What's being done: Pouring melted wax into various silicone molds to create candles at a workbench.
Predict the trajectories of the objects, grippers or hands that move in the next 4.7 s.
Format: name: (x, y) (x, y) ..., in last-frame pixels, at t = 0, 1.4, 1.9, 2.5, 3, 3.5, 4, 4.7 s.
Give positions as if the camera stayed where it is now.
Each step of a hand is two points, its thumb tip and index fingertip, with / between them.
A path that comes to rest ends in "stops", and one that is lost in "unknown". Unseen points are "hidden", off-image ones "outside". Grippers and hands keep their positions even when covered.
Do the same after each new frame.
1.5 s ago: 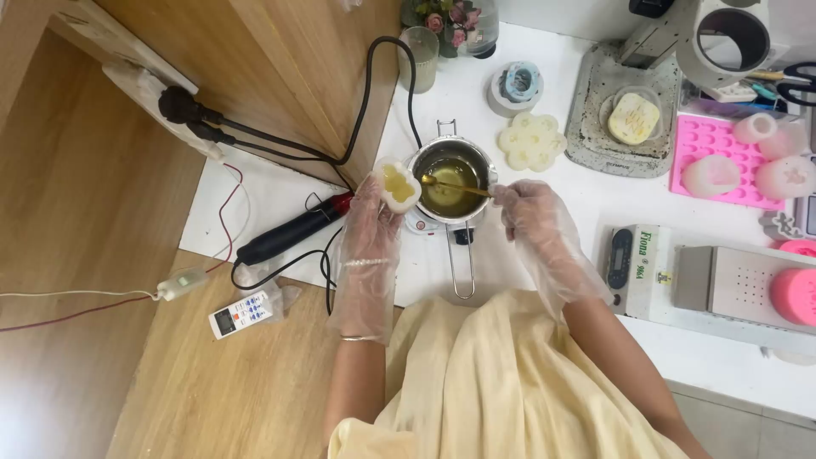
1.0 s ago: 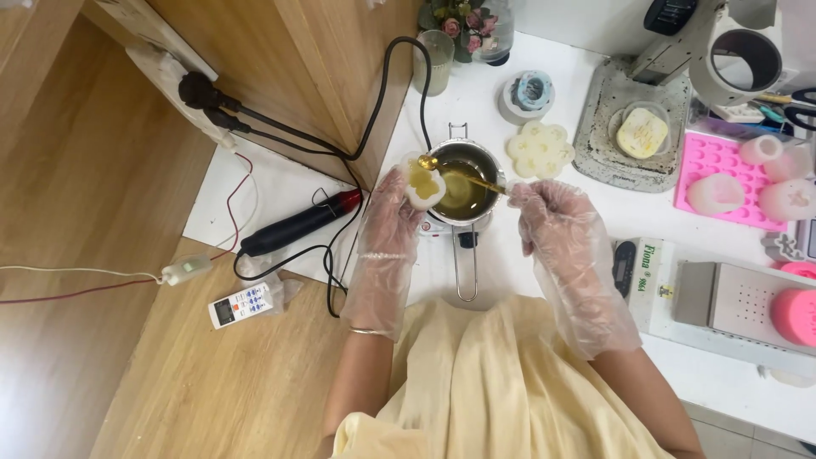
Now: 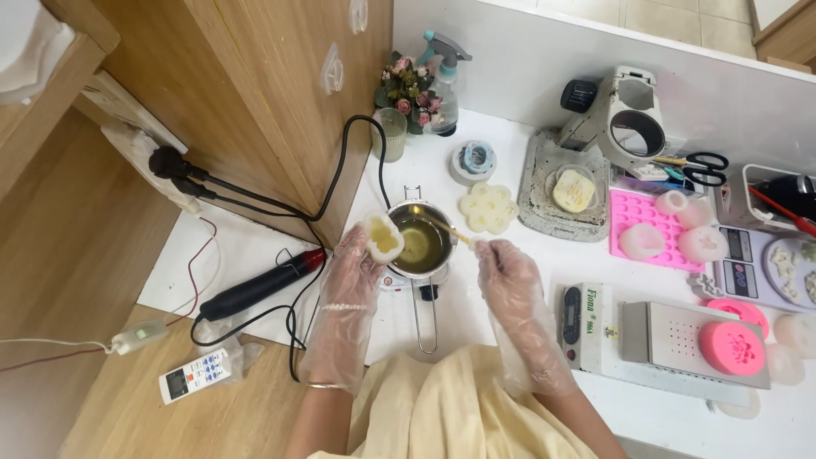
white silicone mold: (381, 237) (380, 242) (374, 242) (365, 244) (379, 239) (377, 240) (366, 249) (378, 239)
gold spoon: (444, 226) (409, 245) (426, 233) (418, 247) (411, 234) (436, 224) (419, 254) (413, 236)
left hand: (359, 235)/(361, 225) (356, 237)/(358, 230) (351, 239)/(355, 230) (342, 243)/(342, 234) (355, 238)/(355, 228) (353, 240)/(354, 231) (344, 246)/(347, 236) (354, 239)/(354, 227)
right hand: (478, 249)/(476, 259) (445, 261)/(450, 270) (460, 247)/(466, 255) (454, 248)/(451, 263) (455, 246)/(452, 255) (474, 243)/(473, 250) (449, 250)/(451, 267) (453, 248)/(452, 256)

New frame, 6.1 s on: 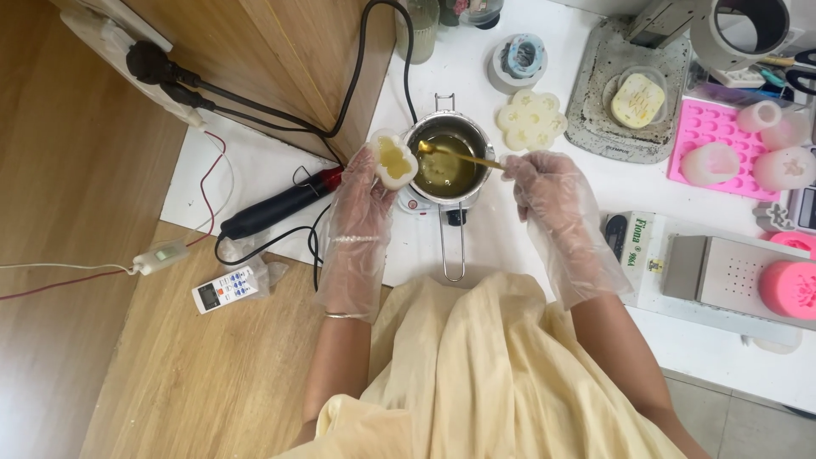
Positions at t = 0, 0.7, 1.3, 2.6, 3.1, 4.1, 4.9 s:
white silicone mold: (393, 159) (411, 156) (392, 160) (402, 156) (388, 159) (415, 148) (398, 155)
gold spoon: (462, 157) (457, 155) (465, 158) (479, 142) (461, 167) (455, 152) (465, 162)
left hand: (365, 156)/(369, 147) (387, 152)/(389, 141) (365, 154)/(371, 147) (373, 153)/(378, 142) (361, 158)/(364, 147) (387, 143)/(393, 132) (372, 155)/(372, 143)
right hand: (509, 157)/(506, 177) (509, 181)/(513, 180) (499, 162)/(507, 177) (528, 161)/(527, 173) (497, 170)/(501, 185) (506, 175)/(511, 179) (500, 166)/(506, 178)

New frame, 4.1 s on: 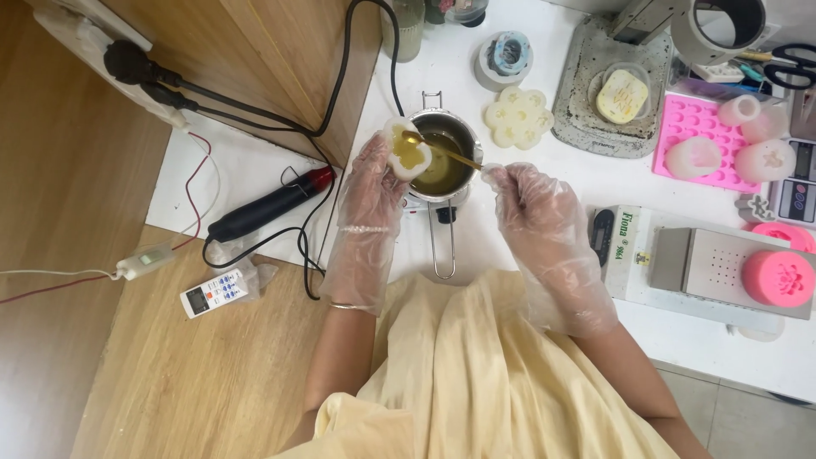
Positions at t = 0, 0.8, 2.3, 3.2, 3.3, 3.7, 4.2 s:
white silicone mold: (407, 149) (390, 156) (407, 149) (389, 156) (392, 154) stops
gold spoon: (445, 152) (457, 162) (483, 135) (457, 144) (451, 144) (441, 155) (460, 142)
left hand: (379, 144)/(385, 133) (364, 156)/(364, 145) (381, 147)/(382, 136) (362, 155)/(363, 144) (366, 153)/(366, 143) (370, 149)/(375, 137) (367, 148)/(372, 137)
right hand: (497, 175)/(501, 178) (492, 165)/(498, 177) (528, 153)/(523, 161) (515, 146)/(506, 164) (510, 147)/(504, 167) (492, 170)/(494, 174) (513, 169)/(509, 171)

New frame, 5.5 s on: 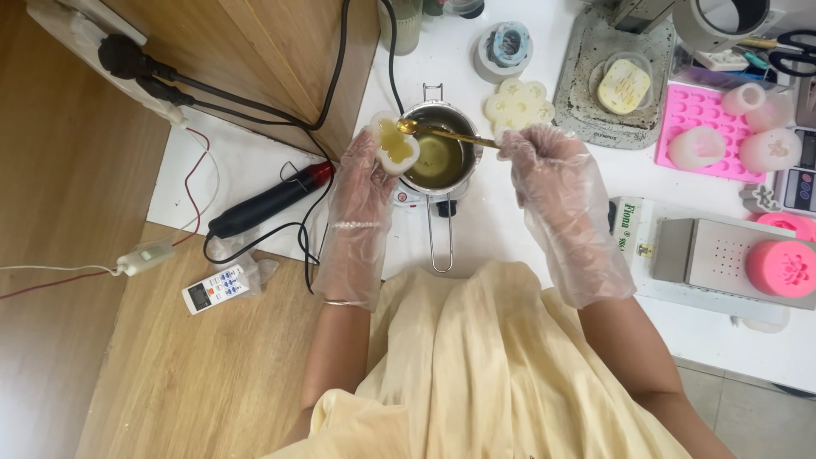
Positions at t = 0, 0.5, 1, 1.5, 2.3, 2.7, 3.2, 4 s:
gold spoon: (449, 134) (440, 142) (464, 146) (449, 164) (439, 141) (439, 142) (458, 150) (453, 135)
left hand: (366, 138)/(374, 128) (372, 140)/(375, 128) (353, 140)/(362, 132) (353, 146)/(356, 134) (363, 136)/(369, 126) (366, 138)/(370, 125) (356, 142)/(363, 135) (358, 145)/(364, 135)
right hand: (506, 133)/(501, 159) (489, 166)/(497, 170) (504, 146)/(510, 163) (488, 158)/(488, 179) (488, 158)/(491, 168) (485, 174)/(491, 175) (489, 154)/(500, 171) (510, 136)/(503, 160)

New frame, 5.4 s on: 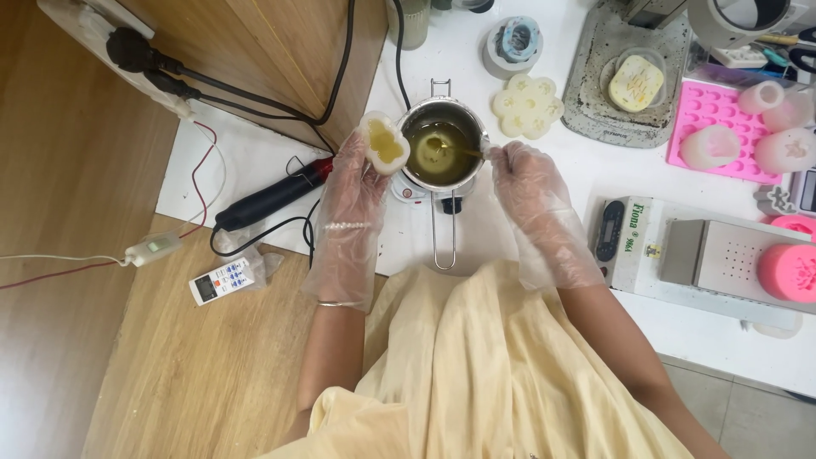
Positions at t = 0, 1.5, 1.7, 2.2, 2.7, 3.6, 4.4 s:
white silicone mold: (384, 143) (402, 142) (401, 142) (393, 145) (386, 144) (401, 143) (404, 147)
gold spoon: (458, 148) (443, 141) (445, 138) (463, 143) (455, 146) (439, 141) (471, 136)
left hand: (355, 136)/(365, 128) (373, 137)/(380, 126) (373, 133)/(385, 127) (365, 142)/(371, 132) (357, 139)/(366, 131) (372, 138)/(379, 128) (378, 144)/(384, 132)
right hand: (494, 148)/(504, 165) (491, 166)/(498, 170) (495, 163)/(494, 168) (495, 145)/(504, 160) (500, 144)/(498, 164) (490, 154)/(494, 160) (514, 148)/(509, 161)

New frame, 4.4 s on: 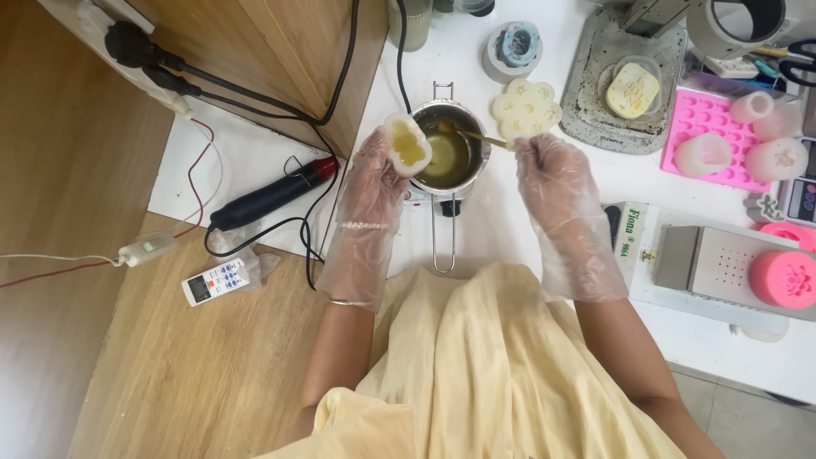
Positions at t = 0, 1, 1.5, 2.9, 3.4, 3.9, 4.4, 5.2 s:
gold spoon: (476, 135) (466, 131) (448, 139) (450, 159) (451, 156) (452, 150) (462, 150) (466, 135)
right hand: (518, 148)/(513, 161) (516, 136)/(514, 158) (503, 159)/(510, 170) (480, 157)/(488, 182) (481, 157)/(490, 179) (483, 152)/(489, 175) (497, 149)/(503, 165) (523, 138)/(516, 159)

